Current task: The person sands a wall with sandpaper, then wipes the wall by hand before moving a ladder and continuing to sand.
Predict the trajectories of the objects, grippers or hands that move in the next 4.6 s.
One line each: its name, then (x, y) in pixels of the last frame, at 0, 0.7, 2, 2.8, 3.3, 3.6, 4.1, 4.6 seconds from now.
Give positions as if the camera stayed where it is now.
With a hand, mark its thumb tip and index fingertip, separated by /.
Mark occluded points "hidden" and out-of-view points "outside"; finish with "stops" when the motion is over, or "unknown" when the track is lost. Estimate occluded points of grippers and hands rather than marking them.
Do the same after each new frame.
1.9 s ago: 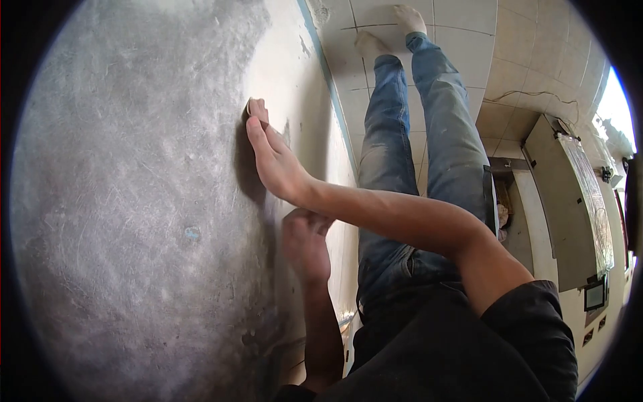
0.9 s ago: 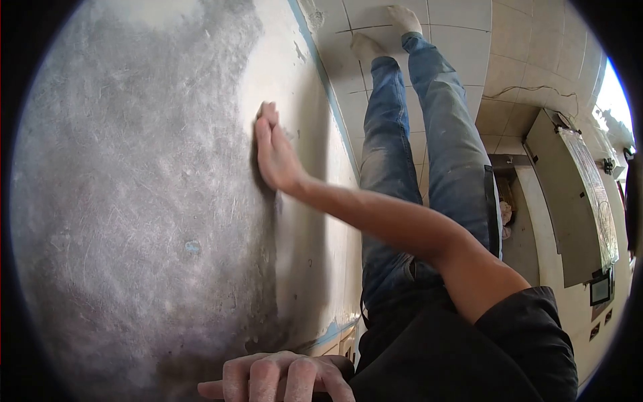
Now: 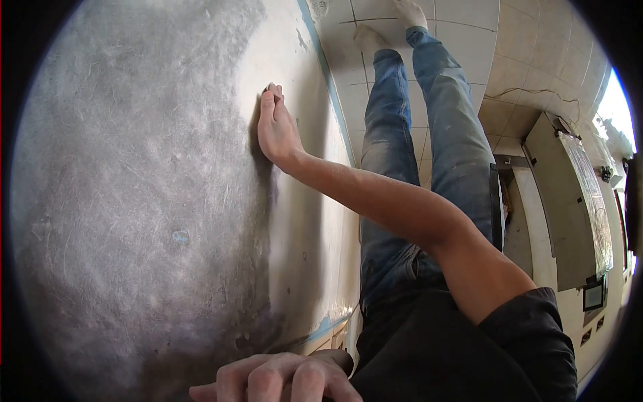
folded sandpaper sheet: (267, 91) (264, 90) (251, 80) (250, 61) (245, 66) (247, 78) (258, 67) (255, 68)
left hand: (198, 399)/outside (208, 399)/outside (332, 222)/(334, 222) (331, 226)/(338, 223) (329, 223)/(336, 219) (330, 223)/(337, 220) (326, 222)/(334, 219) (325, 217)/(333, 215)
right hand: (265, 90)/(264, 94) (262, 97)/(268, 86) (243, 89)/(259, 75) (248, 71)/(250, 67) (238, 87)/(244, 67) (245, 99)/(246, 76) (233, 75)/(239, 61) (229, 69)/(241, 51)

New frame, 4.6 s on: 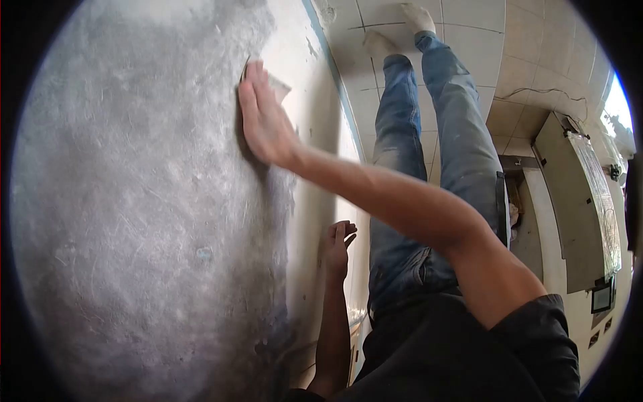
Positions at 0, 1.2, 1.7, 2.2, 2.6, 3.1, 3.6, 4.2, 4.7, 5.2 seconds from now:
folded sandpaper sheet: (269, 84) (281, 97) (279, 101) (272, 131) (277, 122) (277, 146) (280, 142) (279, 88) (278, 86) (277, 103)
left hand: (339, 225)/(347, 222) (343, 225)/(348, 219) (337, 218)/(342, 212) (335, 212)/(343, 209) (345, 195)/(351, 190) (394, 145)/(388, 145) (411, 149)/(398, 139) (409, 143)/(397, 129) (413, 147)/(403, 133) (412, 148)/(403, 135)
right hand: (244, 87)/(253, 65) (259, 106)/(269, 83) (253, 99)/(266, 80) (251, 139)/(262, 110) (255, 130)/(264, 103) (259, 174)/(256, 135) (267, 173)/(266, 137) (259, 97)/(265, 72) (254, 106)/(257, 72) (262, 142)/(259, 105)

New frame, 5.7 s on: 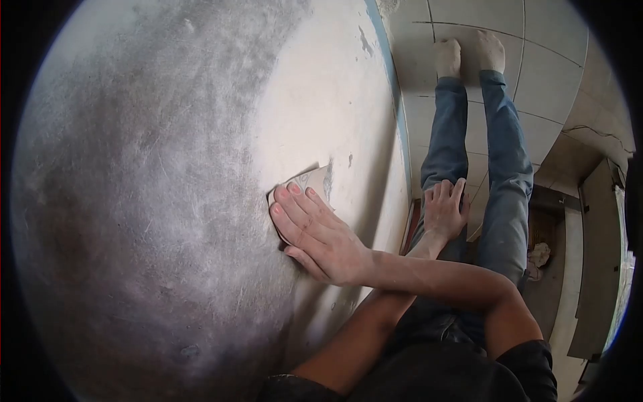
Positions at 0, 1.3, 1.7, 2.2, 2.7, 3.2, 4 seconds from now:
folded sandpaper sheet: (302, 191) (314, 178) (309, 175) (317, 187) (324, 199) (330, 172) (305, 183)
right hand: (284, 241)/(268, 197) (308, 236)/(284, 202) (307, 230)/(286, 196) (310, 231)/(294, 197) (319, 247)/(299, 217) (312, 220)/(311, 179) (287, 219)/(298, 160)

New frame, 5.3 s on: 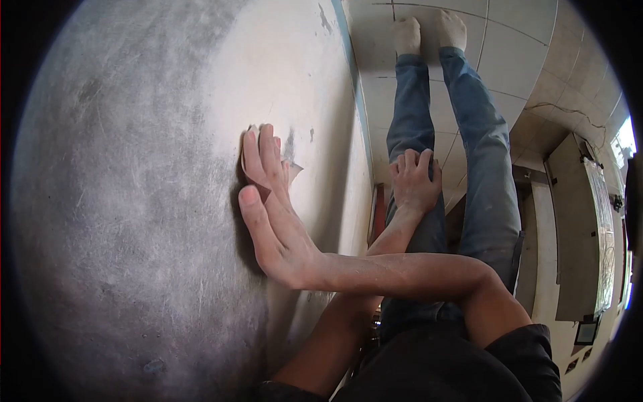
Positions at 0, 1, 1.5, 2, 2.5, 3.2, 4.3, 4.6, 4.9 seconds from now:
folded sandpaper sheet: (271, 166) (277, 107) (246, 167) (262, 92) (288, 148) (277, 202) (291, 164) (282, 180) (270, 208)
right hand: (248, 182)/(260, 126) (254, 108)/(264, 74) (230, 215)/(231, 142) (255, 113)/(259, 72) (279, 164)/(291, 126) (272, 227)/(277, 171) (281, 199)/(293, 154) (288, 217)/(281, 177) (271, 244)/(263, 196)

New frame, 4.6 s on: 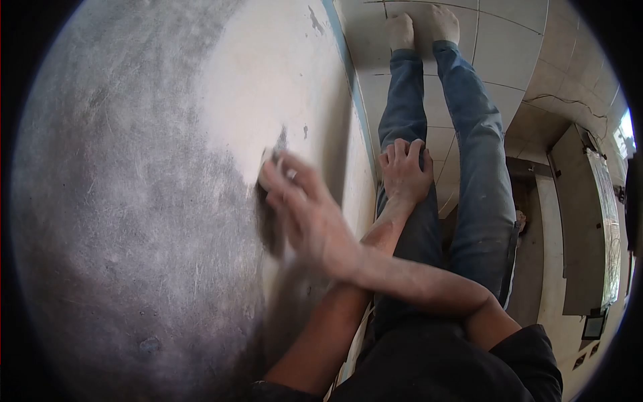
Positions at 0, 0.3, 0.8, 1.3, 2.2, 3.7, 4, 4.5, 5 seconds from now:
folded sandpaper sheet: (271, 167) (259, 191) (262, 181) (263, 184) (258, 171) (280, 176) (277, 166) (285, 130) (276, 163)
right hand: (278, 201)/(270, 164) (261, 224)/(252, 180) (257, 224)/(250, 173) (264, 221)/(259, 174) (262, 214)/(253, 162) (276, 209)/(275, 168) (273, 192)/(275, 151) (281, 156)/(289, 121) (272, 196)/(274, 154)

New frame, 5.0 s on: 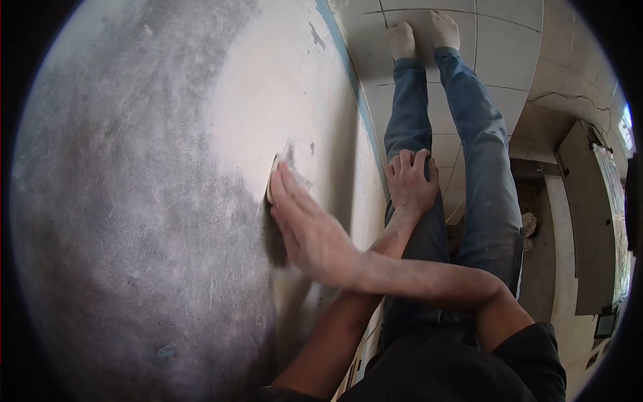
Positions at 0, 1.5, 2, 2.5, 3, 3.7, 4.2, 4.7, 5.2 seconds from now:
folded sandpaper sheet: (283, 179) (271, 176) (264, 164) (286, 186) (262, 168) (269, 183) (260, 175) (285, 202) (269, 187)
right hand: (280, 211)/(281, 170) (265, 213)/(262, 167) (261, 208)/(249, 159) (287, 222)/(266, 197) (273, 215)/(246, 189) (281, 241)/(252, 196) (271, 240)/(245, 190) (294, 251)/(263, 216) (287, 243)/(253, 203)

